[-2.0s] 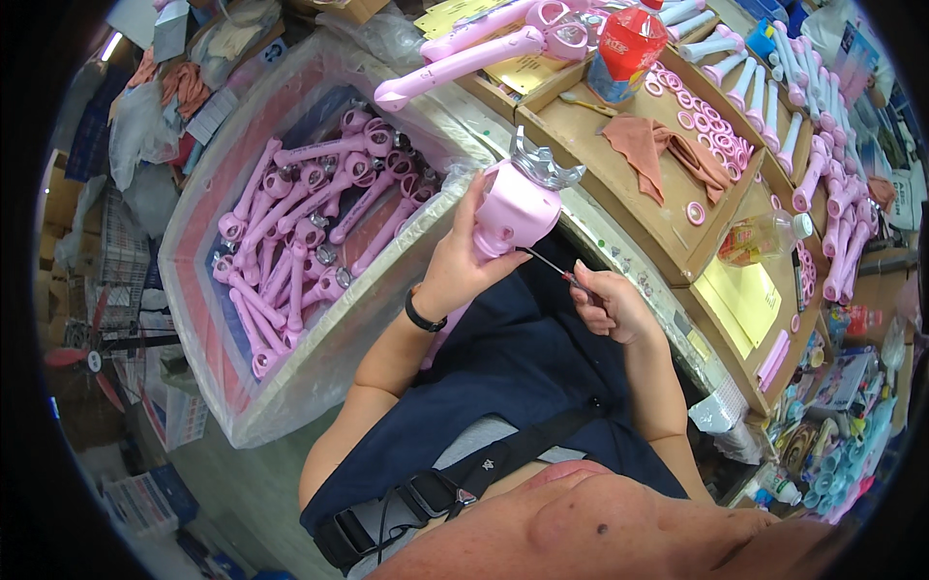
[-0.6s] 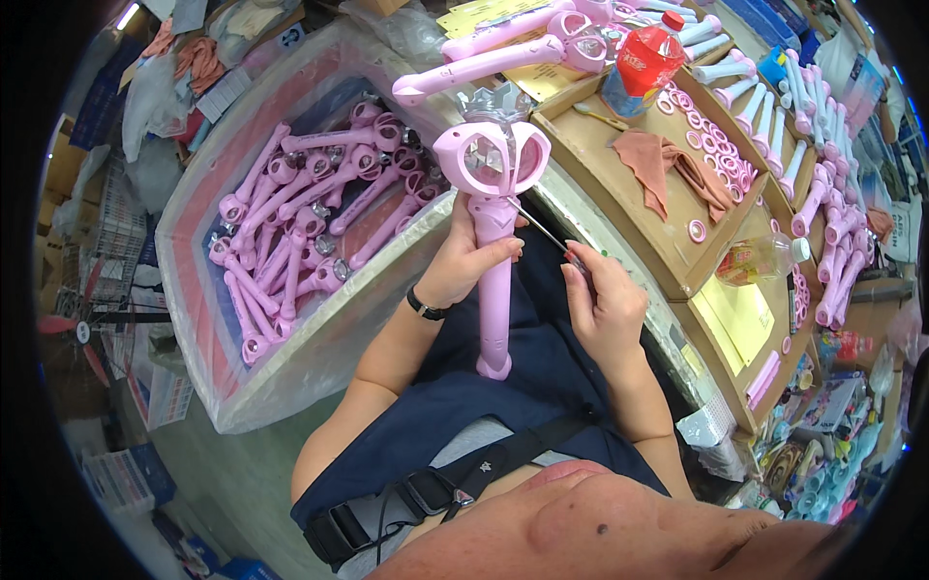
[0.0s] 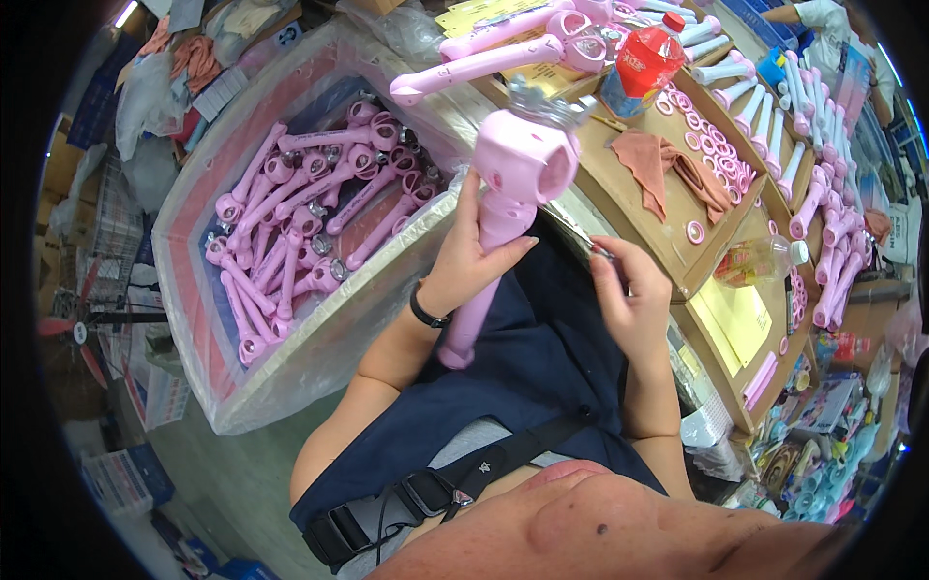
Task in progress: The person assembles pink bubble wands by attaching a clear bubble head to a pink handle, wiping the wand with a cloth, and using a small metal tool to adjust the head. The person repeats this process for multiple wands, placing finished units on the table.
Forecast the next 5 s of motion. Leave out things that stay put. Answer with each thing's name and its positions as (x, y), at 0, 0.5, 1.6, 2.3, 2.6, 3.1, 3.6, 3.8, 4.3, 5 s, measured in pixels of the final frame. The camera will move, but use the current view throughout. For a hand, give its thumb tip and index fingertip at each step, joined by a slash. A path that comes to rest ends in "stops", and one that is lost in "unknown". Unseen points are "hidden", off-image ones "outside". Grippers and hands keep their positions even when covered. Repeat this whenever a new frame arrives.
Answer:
pink wand with silver crown: (498, 232) (510, 246) (518, 252) (477, 219) (476, 225) (487, 226) (484, 231) (486, 236) (497, 240) (494, 237)
small metal screwdriver: (588, 242) (592, 260) (580, 271) (623, 261) (580, 274) (558, 233) (565, 235) (567, 240) stops
left hand: (528, 245)/(478, 162) (538, 255)/(496, 163) (543, 267)/(502, 180) (494, 223)/(473, 169) (494, 236)/(488, 188) (509, 244)/(482, 175) (514, 250)/(468, 161) (513, 255)/(471, 167) (518, 252)/(496, 186) (515, 252)/(490, 188)
right hand: (593, 262)/(598, 242) (604, 279)/(607, 262) (590, 284)/(590, 272) (628, 275)/(628, 264) (589, 295)/(589, 283) (566, 253)/(577, 237) (586, 242)/(570, 257) (584, 246)/(567, 265) (580, 260)/(590, 253) (582, 257)/(591, 255)

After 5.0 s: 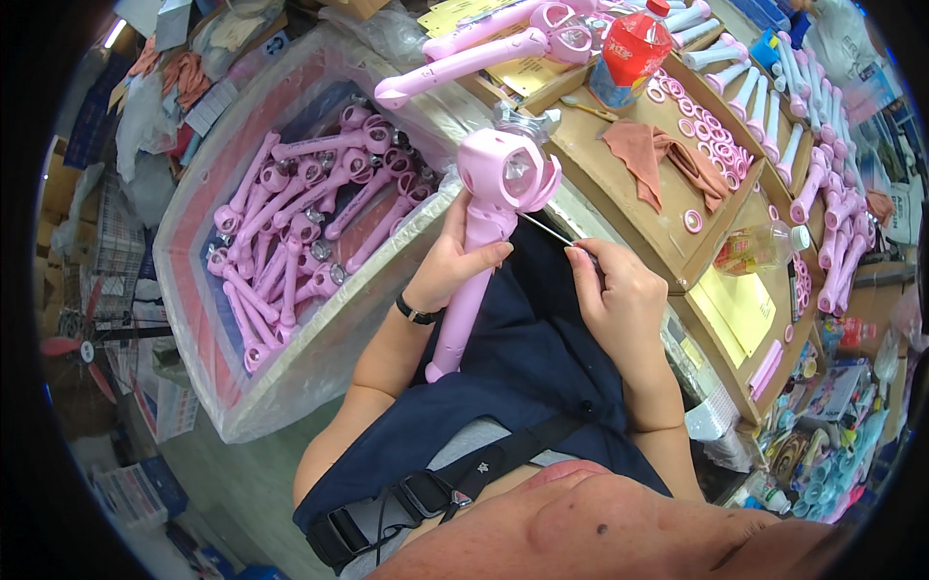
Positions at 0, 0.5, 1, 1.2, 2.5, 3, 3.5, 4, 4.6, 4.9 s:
pink wand with silver crown: (485, 236) (486, 246) (484, 242) (465, 210) (499, 213) (499, 226) (519, 219) (496, 214) (423, 216) (414, 213)
small metal screwdriver: (562, 239) (562, 247) (562, 247) (557, 269) (540, 315) (580, 296) (590, 298) (555, 313) (677, 198) (659, 219)
left hand: (506, 251)/(480, 186) (510, 258)/(467, 179) (510, 255)/(472, 178) (477, 210)/(459, 165) (510, 217)/(498, 173) (451, 154)/(444, 125) (443, 158)/(457, 136) (456, 165)/(427, 136) (332, 174)/(399, 153) (321, 173)/(383, 158)
right hand: (573, 253)/(583, 251) (575, 252)/(571, 271) (575, 265)/(580, 263) (522, 309)/(538, 286) (508, 328)/(540, 316) (545, 339)/(561, 323) (552, 339)/(569, 324) (532, 329)/(556, 314) (669, 204)/(678, 209) (548, 328)/(568, 263)

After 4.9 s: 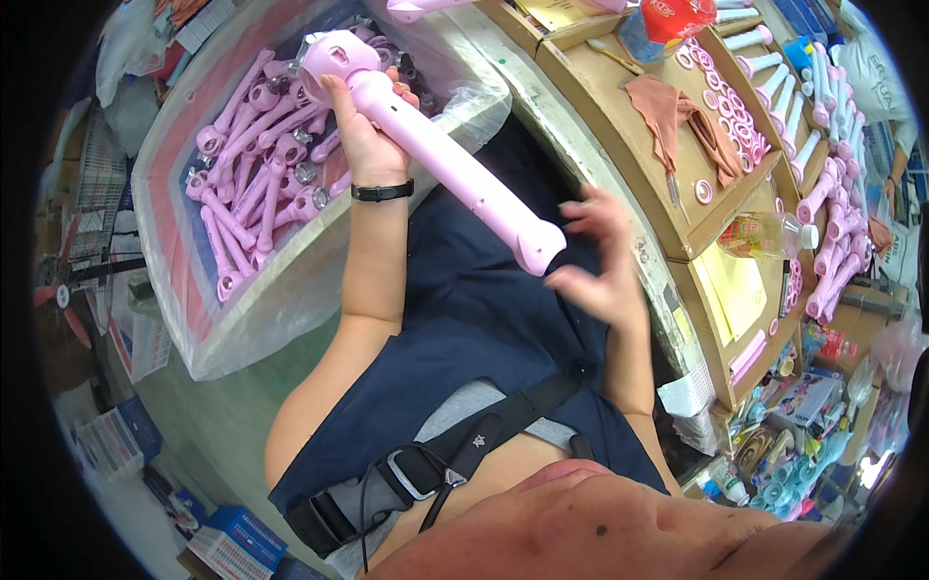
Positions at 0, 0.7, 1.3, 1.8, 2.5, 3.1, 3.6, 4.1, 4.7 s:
pink wand with silver crown: (414, 133) (419, 126) (469, 152) (452, 154) (480, 145) (511, 163) (510, 170) stops
left hand: (316, 82)/(388, 72) (334, 96)/(400, 65) (424, 97)/(463, 94) (388, 105)/(438, 85) (424, 122)/(435, 79) (470, 171)/(473, 103) (498, 187)/(478, 130) unknown
right hand: (548, 274)/(578, 207) (583, 233)/(516, 252) (739, 282)/(747, 275) (746, 292)/(760, 282) (775, 321)/(758, 316) (702, 285)/(713, 281) (607, 213)/(607, 213) (601, 206)/(601, 206) (587, 204)/(598, 213)

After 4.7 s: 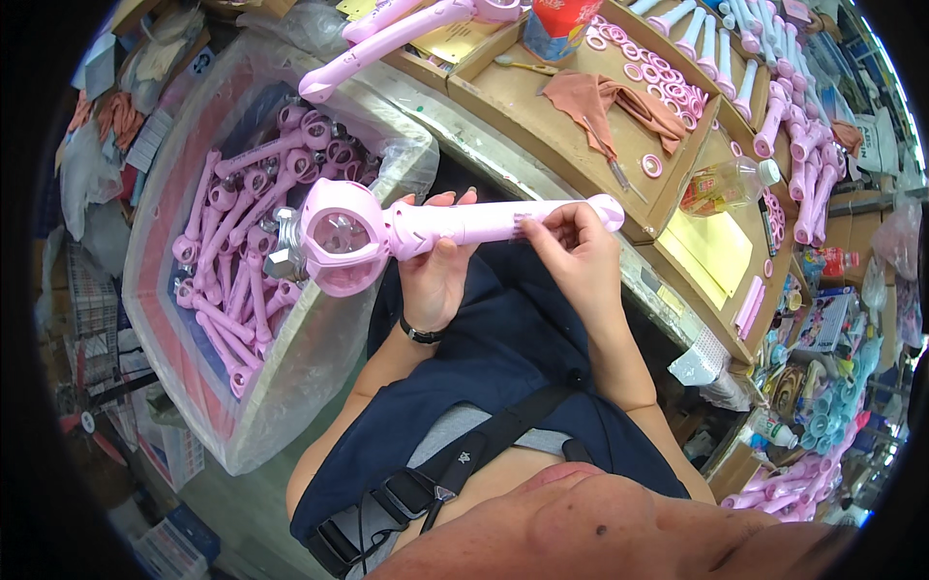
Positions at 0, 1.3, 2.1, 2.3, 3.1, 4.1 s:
pink wand with silver crown: (440, 223) (545, 116) (803, 125) stops
clear tea bottle with white cap: (727, 187) (727, 187) (727, 187) (727, 187) (759, 147) (759, 149)
yellow sticker sheet: (708, 248) (708, 248) (708, 248) (708, 248) (708, 248) (700, 291)
left hand: (445, 242)/(411, 191) (512, 173)/(545, 193) (516, 254)/(520, 253) (521, 255)/(526, 259) (562, 303)/(549, 300) (647, 238)/(650, 209)
right hand: (531, 223)/(546, 227) (546, 291)/(547, 263) (785, 130)/(780, 142) (786, 143)/(794, 159) (736, 163)/(775, 156) (686, 329)/(691, 295)

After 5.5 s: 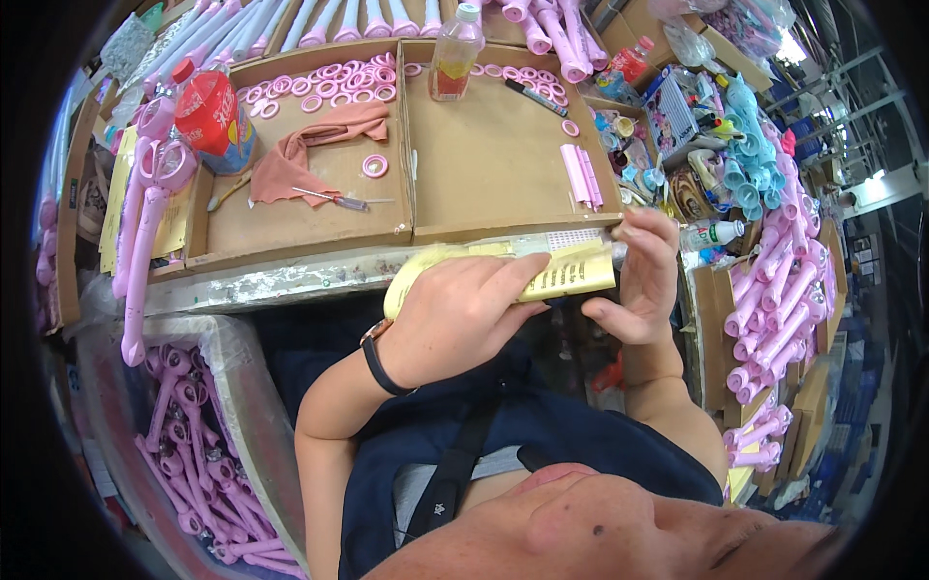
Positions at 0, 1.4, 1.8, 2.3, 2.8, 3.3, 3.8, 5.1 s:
pink wand with silver crown: hidden hidden hidden hidden hidden (242, 546) (251, 497) (216, 553)
salmon-colored cloth: (302, 149) (302, 149) (302, 149) (302, 149) (302, 149) (302, 149) (302, 149) (304, 121)
clear tea bottle with white cap: (456, 54) (456, 54) (456, 54) (495, 58) (540, 108) stops
yellow sticker sheet: (537, 271) (509, 167) (493, 176) (480, 173) stops
left hand: (534, 307)/(542, 259) (495, 216)/(479, 215) (511, 210)/(489, 151) (513, 205)/(491, 150) (514, 203)/(483, 142) (351, 269)/(367, 238) (237, 502)/(246, 499) (290, 562)/(285, 559)
right hand: (574, 301)/(614, 235) (557, 122)/(561, 124) (512, 134)/(522, 106) (484, 68)/(515, 42) (521, 128)/(546, 92) (485, 165)/(479, 132) (500, 149)/(496, 126) (303, 81)/(307, 84)

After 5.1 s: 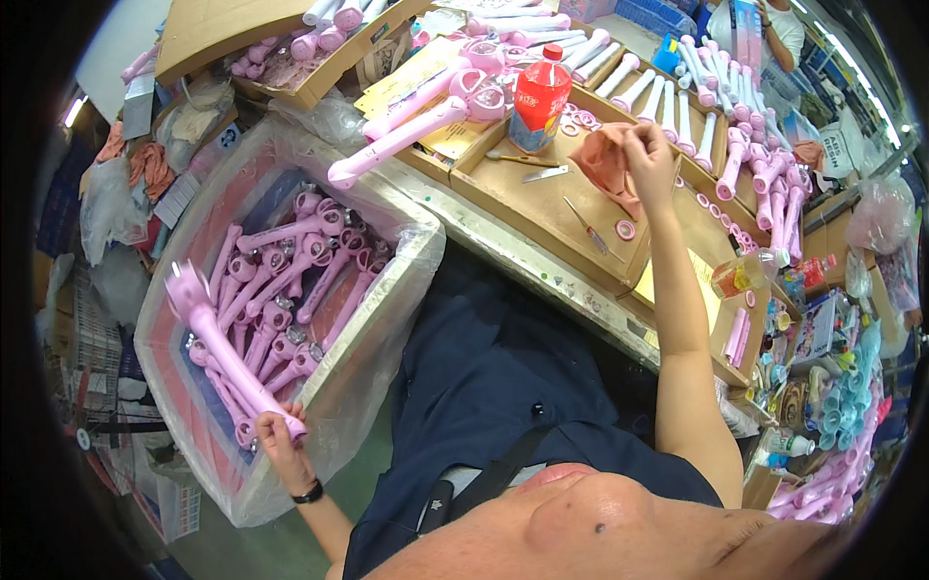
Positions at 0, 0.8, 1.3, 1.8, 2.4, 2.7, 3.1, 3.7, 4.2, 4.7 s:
pink wand with silver crown: (222, 348) (538, 246) (566, 243) (559, 236) (473, 233) (399, 266) (392, 271) (381, 271) (397, 274) (460, 283)
salmon-colored cloth: (610, 162) (529, 191) (574, 223) (553, 221) (498, 321) (508, 366) (530, 352) (494, 342) (554, 342) (533, 310)
left hand: (279, 418)/(276, 412) (511, 370)/(500, 297) (520, 378)/(512, 314) (515, 377)/(506, 318) (413, 265)/(434, 228) (334, 262)/(387, 238) (303, 271)/(362, 236) (312, 272)/(363, 246) (312, 263)/(369, 242) (491, 279)/(465, 237)
right hand: (628, 137)/(627, 140) (538, 201)/(541, 195) (576, 213)/(565, 219) (576, 204)/(553, 205) (495, 328)/(494, 314) (498, 371)/(501, 336) (536, 314)/(511, 315) (486, 343)/(490, 298) (556, 317)/(533, 319) (514, 282)/(532, 243)

